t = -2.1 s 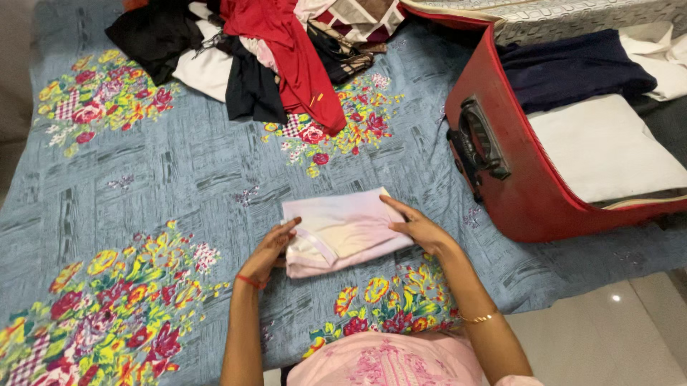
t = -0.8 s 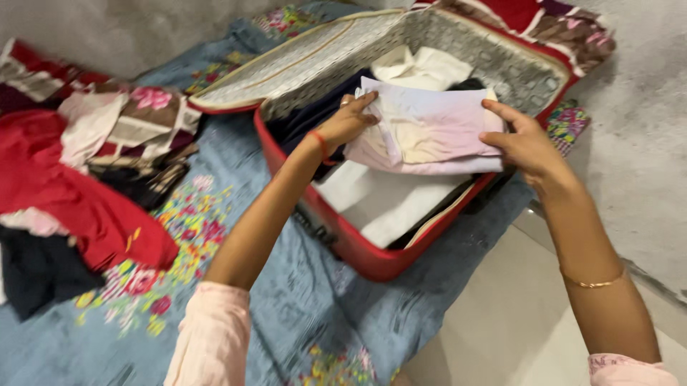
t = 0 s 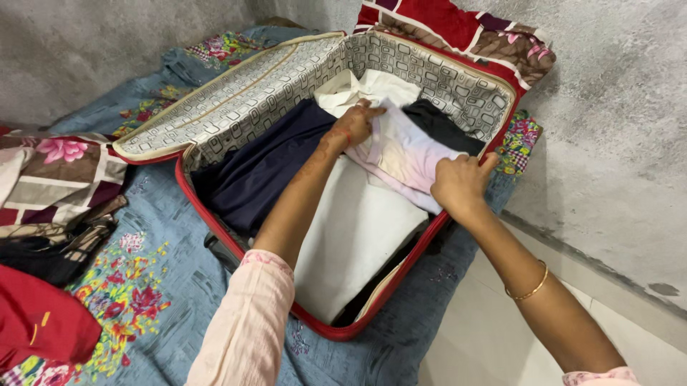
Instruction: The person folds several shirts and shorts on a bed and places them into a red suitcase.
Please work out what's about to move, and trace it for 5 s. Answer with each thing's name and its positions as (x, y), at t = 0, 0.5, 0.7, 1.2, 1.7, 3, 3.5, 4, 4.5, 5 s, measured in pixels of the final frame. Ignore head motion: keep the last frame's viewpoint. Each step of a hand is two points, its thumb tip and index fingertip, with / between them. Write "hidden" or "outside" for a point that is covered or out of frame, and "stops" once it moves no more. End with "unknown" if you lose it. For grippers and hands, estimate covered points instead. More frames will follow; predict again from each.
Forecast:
pastel tie-dye garment: (406, 153) (409, 151) (409, 150) (399, 150) (386, 158) stops
red T-shirt with yellow smiley: (38, 316) (38, 316) (38, 316) (38, 316) (38, 316) (38, 316) outside (68, 363) outside outside
left hand: (365, 127)/(387, 109) (384, 145)/(386, 139) (390, 157)/(389, 144) (381, 173)/(380, 150) (344, 200)/(337, 170) (100, 334)/(62, 326) (99, 355)/(62, 341) outside/(106, 374) outside outside/(113, 382)
right hand: (446, 178)/(448, 176) (430, 191)/(427, 188) (432, 195)/(430, 192) (424, 176)/(425, 171) (364, 198)/(374, 175) (113, 335)/(109, 308) (108, 352)/(98, 347) outside (327, 320)/(321, 320) (270, 378)/(271, 333)

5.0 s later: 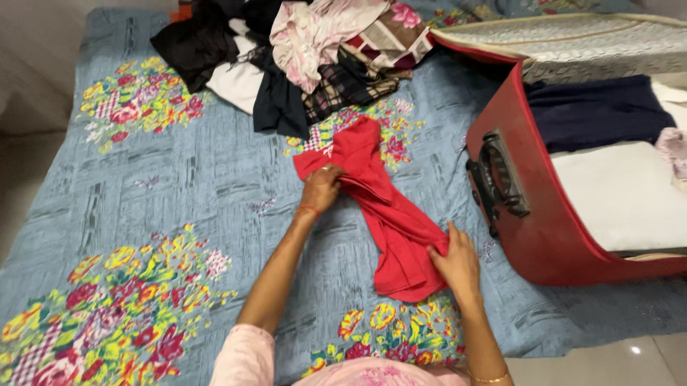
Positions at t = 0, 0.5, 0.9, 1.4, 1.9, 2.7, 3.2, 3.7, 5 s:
red T-shirt with yellow smiley: (381, 204) (367, 198) (337, 149) (311, 112) (335, 173) (319, 183) (300, 168) (302, 172) (299, 165)
left hand: (338, 182)/(345, 172) (247, 147)/(251, 147) (161, 111)/(176, 108) (163, 127)/(168, 113) (241, 211)/(251, 199) (186, 249)/(205, 230) (198, 242)/(217, 218) (206, 238)/(230, 211) (177, 211)/(194, 186)
right hand: (431, 247)/(452, 222) (470, 215)/(466, 199) (494, 133)/(495, 124) (482, 120)/(480, 109) (310, 220)/(318, 204) (358, 98)/(358, 75) (280, 255)/(275, 215) (302, 225)/(304, 206) (430, 166)/(431, 150)

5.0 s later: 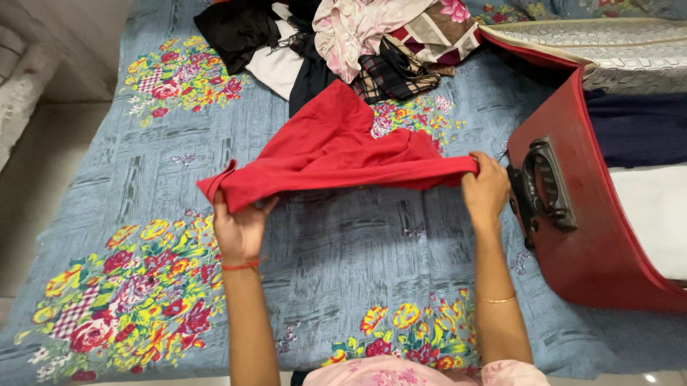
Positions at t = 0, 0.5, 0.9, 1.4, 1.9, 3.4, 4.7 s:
red T-shirt with yellow smiley: (338, 155) (350, 99) (326, 118) (345, 182) (343, 182) (349, 204) (350, 200)
left hand: (215, 190)/(233, 167) (196, 80)/(213, 56) (167, 152)/(171, 117) (214, 255)/(194, 233) (183, 249)/(191, 260) (306, 119)/(277, 103) (322, 133)/(325, 118)
right hand: (473, 169)/(476, 153) (509, 64)/(483, 60) (505, 122)/(509, 99) (470, 241)/(461, 222) (478, 246)/(475, 237) (432, 134)/(444, 112) (448, 137)/(448, 127)

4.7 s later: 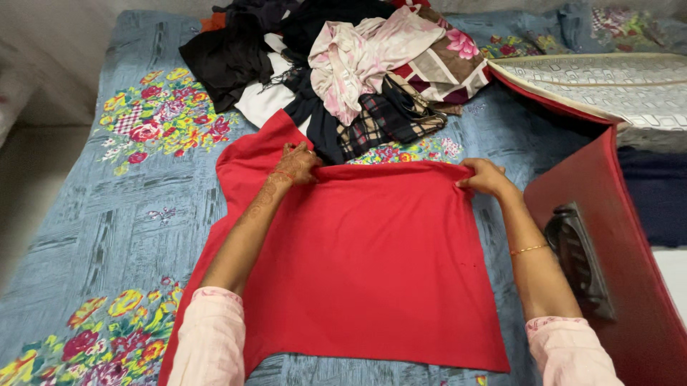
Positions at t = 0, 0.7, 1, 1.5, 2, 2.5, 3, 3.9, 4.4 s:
red T-shirt with yellow smiley: (349, 257) (357, 272) (351, 287) (350, 288) (341, 281) (337, 289) (333, 287) (333, 285) (339, 286)
left hand: (317, 182)/(321, 164) (283, 198)/(288, 187) (276, 248)/(285, 230) (319, 249)/(312, 236) (366, 247)/(362, 218) (219, 225)/(203, 213) (235, 219)/(230, 207) (187, 184)/(219, 198) (213, 182)/(208, 186)
right hand: (459, 186)/(459, 174) (488, 212)/(483, 199) (486, 258)/(480, 244) (484, 234)/(485, 225) (464, 215)/(473, 210) (375, 209)/(373, 203) (292, 202)/(305, 195) (211, 284)/(209, 274) (242, 262)/(239, 250)

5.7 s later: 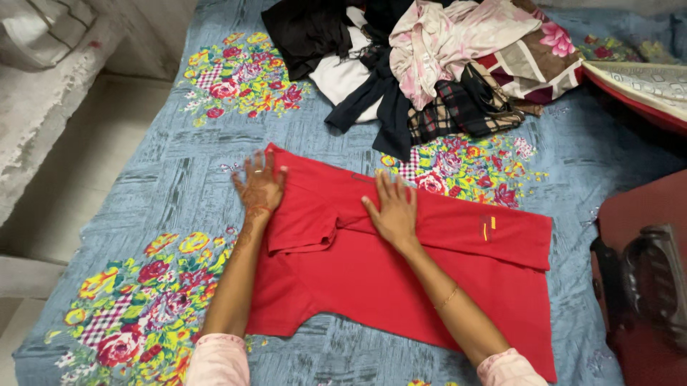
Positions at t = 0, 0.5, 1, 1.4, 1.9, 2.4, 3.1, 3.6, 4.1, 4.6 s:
red T-shirt with yellow smiley: (384, 263) (384, 263) (384, 263) (384, 263) (393, 264) (395, 249) (396, 224) (390, 224) (391, 223) (409, 231)
left hand: (284, 168)/(268, 150) (313, 193)/(303, 168) (297, 242)/(286, 215) (295, 299)/(280, 261) (260, 329)/(258, 310) (264, 260)/(260, 252) (310, 186)/(298, 173) (365, 226)/(344, 196) (442, 268)/(433, 231) (469, 295)/(485, 266)
right hand: (363, 200)/(378, 174) (389, 223)/(404, 193) (483, 253)/(505, 228) (492, 318)/(512, 286) (525, 382)/(517, 348) (552, 313)/(550, 301) (529, 250)/(538, 243) (527, 250)/(529, 255) (537, 255)/(552, 226) (565, 268)/(569, 243)

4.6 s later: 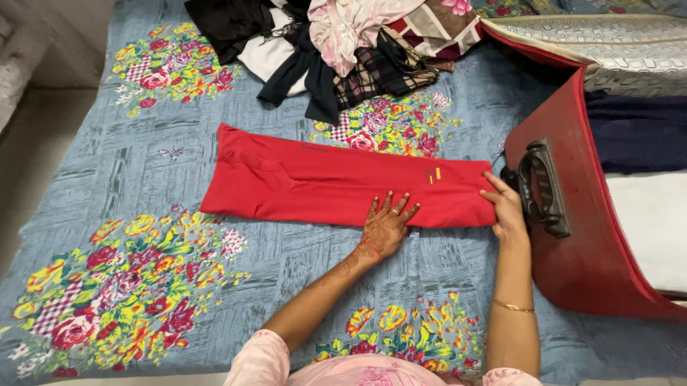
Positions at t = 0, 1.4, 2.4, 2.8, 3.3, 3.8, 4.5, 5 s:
red T-shirt with yellow smiley: (352, 186) (302, 180) (307, 184) (303, 187) (351, 206) (336, 196) (320, 199) (318, 198)
left hand: (409, 230)/(418, 202) (313, 185)/(307, 163) (387, 236)/(377, 213) (385, 231)/(383, 214) (430, 256)/(427, 249) (364, 217)/(359, 214) (267, 210)/(253, 200) (312, 215)/(291, 193)
right hand: (482, 192)/(484, 172) (357, 224)/(358, 198) (393, 167)/(404, 155) (389, 168)/(391, 167) (445, 193)/(440, 185) (404, 158)/(395, 143) (290, 178)/(288, 142) (289, 175)/(296, 148)

